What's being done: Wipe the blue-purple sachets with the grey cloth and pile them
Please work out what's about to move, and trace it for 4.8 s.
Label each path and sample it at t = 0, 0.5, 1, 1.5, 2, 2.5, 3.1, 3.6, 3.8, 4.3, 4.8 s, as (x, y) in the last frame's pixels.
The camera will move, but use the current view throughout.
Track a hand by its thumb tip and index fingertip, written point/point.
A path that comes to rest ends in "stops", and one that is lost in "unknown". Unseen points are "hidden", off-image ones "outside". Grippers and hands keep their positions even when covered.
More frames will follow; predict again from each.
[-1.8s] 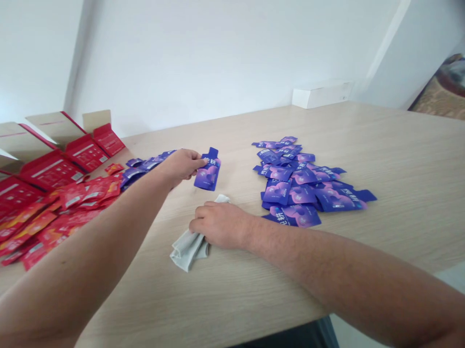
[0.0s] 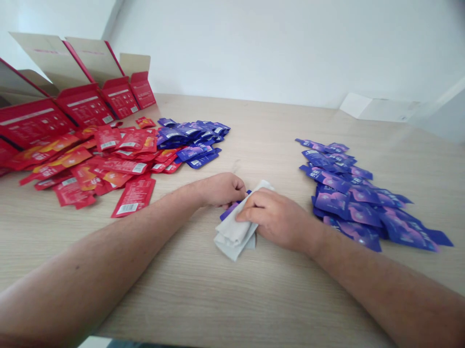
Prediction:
grey cloth: (238, 230) (241, 230) (243, 215) (236, 228) (236, 234) (243, 217) (236, 236) (243, 216) (234, 237) (240, 222) (239, 222)
blue-purple sachet: (230, 212) (231, 211) (239, 209) (233, 207) stops
left hand: (243, 199)/(241, 204) (246, 198)/(242, 203) (247, 195)/(242, 202) (248, 197)/(242, 203) (251, 197)/(243, 203) stops

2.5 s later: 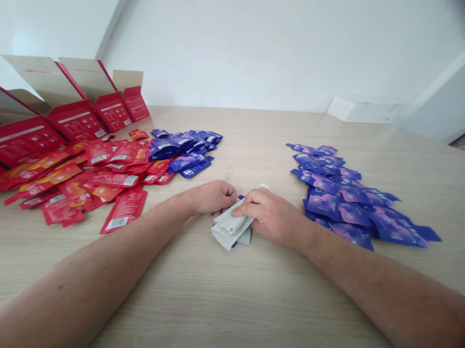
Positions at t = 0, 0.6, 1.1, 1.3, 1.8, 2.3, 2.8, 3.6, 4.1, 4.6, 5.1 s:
grey cloth: (233, 225) (226, 246) (234, 224) (225, 247) (231, 231) (229, 231) (226, 244) (231, 231) (229, 232) (228, 238) (235, 223)
blue-purple sachet: (223, 219) (223, 220) (223, 219) (223, 218) (223, 218) (223, 218) (223, 218) (226, 211) (227, 211) (223, 216) hidden

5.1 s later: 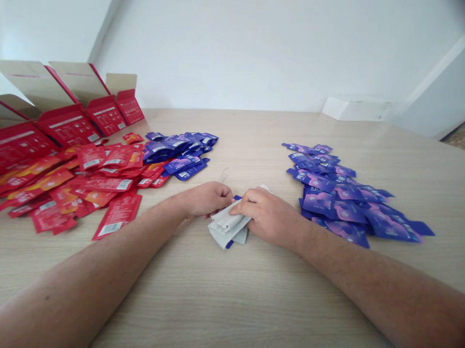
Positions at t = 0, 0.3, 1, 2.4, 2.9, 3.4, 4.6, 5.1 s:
grey cloth: (230, 224) (229, 226) (228, 228) (228, 228) (227, 232) (223, 244) (231, 226) (224, 240)

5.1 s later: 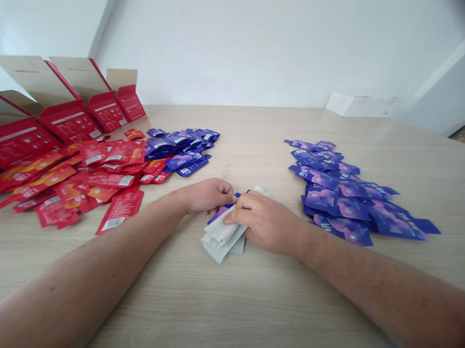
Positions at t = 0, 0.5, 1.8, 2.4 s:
grey cloth: (225, 236) (264, 167) (252, 179) (233, 219)
blue-purple sachet: (219, 216) (216, 197) (225, 217) (223, 230)
left hand: (240, 201)/(231, 207) (226, 183)/(214, 187) (231, 204)/(223, 208) (233, 206)/(228, 210)
right hand: (243, 222)/(228, 221) (268, 172)/(265, 165) (262, 182)/(255, 177) (248, 208)/(235, 206)

